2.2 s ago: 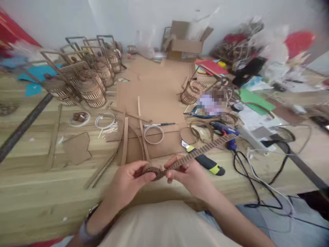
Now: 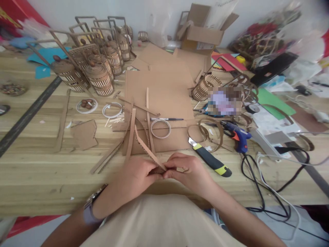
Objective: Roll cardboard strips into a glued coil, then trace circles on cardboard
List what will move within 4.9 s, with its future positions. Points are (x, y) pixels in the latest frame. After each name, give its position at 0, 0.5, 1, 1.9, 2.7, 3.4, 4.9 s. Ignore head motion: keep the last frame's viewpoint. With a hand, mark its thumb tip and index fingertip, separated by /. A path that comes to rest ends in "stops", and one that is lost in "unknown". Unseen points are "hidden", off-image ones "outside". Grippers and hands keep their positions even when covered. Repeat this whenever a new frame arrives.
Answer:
coiled corrugated cardboard strip: (158, 170) (162, 161) (161, 158) (163, 166) (164, 161) (159, 157) (156, 155)
left hand: (164, 174)/(166, 179) (160, 162)/(162, 163) (158, 158)/(157, 147) (159, 162)/(166, 162) (157, 158)/(162, 150) (157, 160)/(161, 144) (151, 156)/(159, 140)
right hand: (162, 171)/(160, 176) (166, 160)/(171, 163) (165, 158)/(169, 161) (166, 163)/(170, 172) (171, 158)/(173, 168) (164, 157)/(168, 166) (158, 158)/(164, 168)

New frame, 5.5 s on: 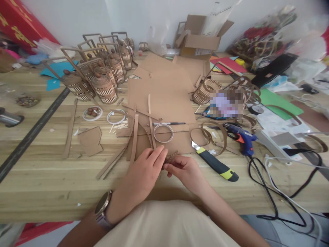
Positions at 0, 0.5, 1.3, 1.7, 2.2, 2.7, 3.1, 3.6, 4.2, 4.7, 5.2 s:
coiled corrugated cardboard strip: (163, 163) (160, 163) (161, 161) (161, 164) (161, 167) (162, 168) (166, 181) (167, 180) (169, 180) (162, 167) (156, 167)
left hand: (156, 163)/(168, 150) (156, 166)/(163, 152) (159, 171)/(169, 155) (163, 176)/(165, 150) (171, 181)/(168, 155) (154, 160)/(166, 159) (160, 177)/(172, 171) (162, 179)/(173, 180) (169, 182)/(174, 176) (168, 179)/(166, 156) (160, 177)/(161, 156)
right hand: (164, 165)/(169, 174) (163, 165)/(168, 174) (159, 172)/(166, 174) (161, 173)/(165, 163) (169, 170)/(168, 169) (160, 166)/(157, 154) (160, 189)/(154, 172) (156, 197)/(160, 192) (160, 198)/(157, 182) (167, 157)/(163, 154) (170, 143)/(165, 144)

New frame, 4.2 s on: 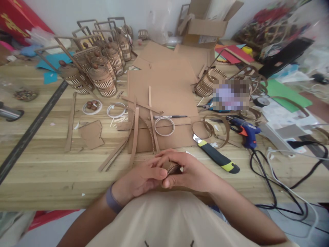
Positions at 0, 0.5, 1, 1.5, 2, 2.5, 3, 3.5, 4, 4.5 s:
coiled corrugated cardboard strip: (171, 172) (163, 159) (158, 160) (162, 179) (139, 182) (158, 175) (164, 169) (162, 165) (164, 167) (168, 169)
thin white tape roll: (164, 126) (164, 126) (164, 130) (169, 149) (168, 150) (170, 137) (165, 140) (159, 139) (160, 140) (165, 140)
left hand: (170, 174)/(176, 168) (170, 171)/(167, 149) (162, 169)/(163, 149) (165, 202)/(171, 167) (120, 202)/(154, 166) (165, 193)/(167, 158) (166, 181)/(170, 157) (163, 174)/(167, 154) (165, 176)/(169, 155) (168, 181)/(173, 158)
right hand: (162, 188)/(158, 174) (168, 149)/(164, 146) (171, 136)/(167, 138) (179, 148)/(175, 136) (186, 148)/(178, 133) (177, 147)/(179, 125) (179, 143)/(182, 142) (184, 142)/(176, 138) (177, 145)/(172, 145) (184, 138)/(181, 140)

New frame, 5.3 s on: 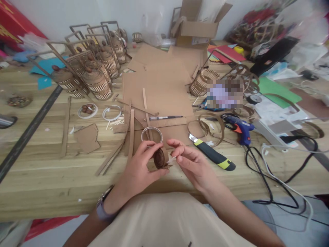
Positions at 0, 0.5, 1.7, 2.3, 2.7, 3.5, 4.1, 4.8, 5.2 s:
small white piece of tape: (172, 160) (171, 161) (169, 164) (166, 164) (167, 167) (166, 156) (167, 155) (166, 159) (166, 160)
left hand: (166, 168)/(164, 145) (167, 170)/(165, 146) (167, 172)/(166, 148) (162, 172)/(164, 152) (161, 171)/(163, 151) (158, 162)/(161, 148) (168, 167)/(164, 149) (164, 163)/(161, 147) (166, 165)/(164, 149)
right hand: (177, 157)/(174, 157) (173, 157)/(171, 160) (168, 163)/(169, 161) (166, 166)/(166, 164) (167, 166)/(165, 164) (164, 164)/(162, 168) (165, 163)/(162, 168) (170, 149)/(171, 155) (168, 158)/(166, 161)

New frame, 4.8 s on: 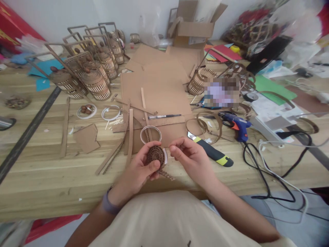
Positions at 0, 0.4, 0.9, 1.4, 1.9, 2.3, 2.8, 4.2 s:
small white piece of tape: (166, 156) (165, 157) (164, 156) (163, 154) (163, 151) stops
right hand: (168, 146)/(170, 152) (167, 155)/(165, 158) (164, 159)/(163, 157) (169, 154)/(166, 157) (169, 156)/(166, 164) (169, 155)/(165, 161) (169, 155)/(165, 160) (169, 158)/(163, 159)

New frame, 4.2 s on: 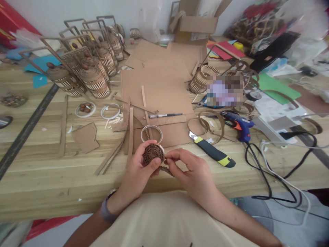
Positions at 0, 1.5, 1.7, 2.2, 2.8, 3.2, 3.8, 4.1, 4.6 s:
coiled corrugated cardboard strip: (153, 155) (160, 161) (160, 162) (158, 161) (158, 159) (158, 159) (161, 163) (162, 164) (161, 167)
small white piece of tape: (162, 151) (235, 133) (239, 136) hidden hidden hidden hidden hidden hidden
left hand: (161, 155)/(155, 143) (170, 163)/(163, 151) (170, 164)/(163, 152) (167, 162)/(162, 150) (165, 161)/(161, 148) (164, 161)/(160, 147) (169, 170)/(165, 152) (169, 172)/(167, 154) (172, 195)/(169, 154)
right hand: (171, 159)/(164, 160) (237, 138)/(239, 135) (240, 137)/(239, 135) (246, 137)/(239, 134) (213, 146)/(207, 144) (176, 177)/(176, 176) (176, 168)/(179, 172) (171, 169)/(181, 172) (169, 179)/(163, 163)

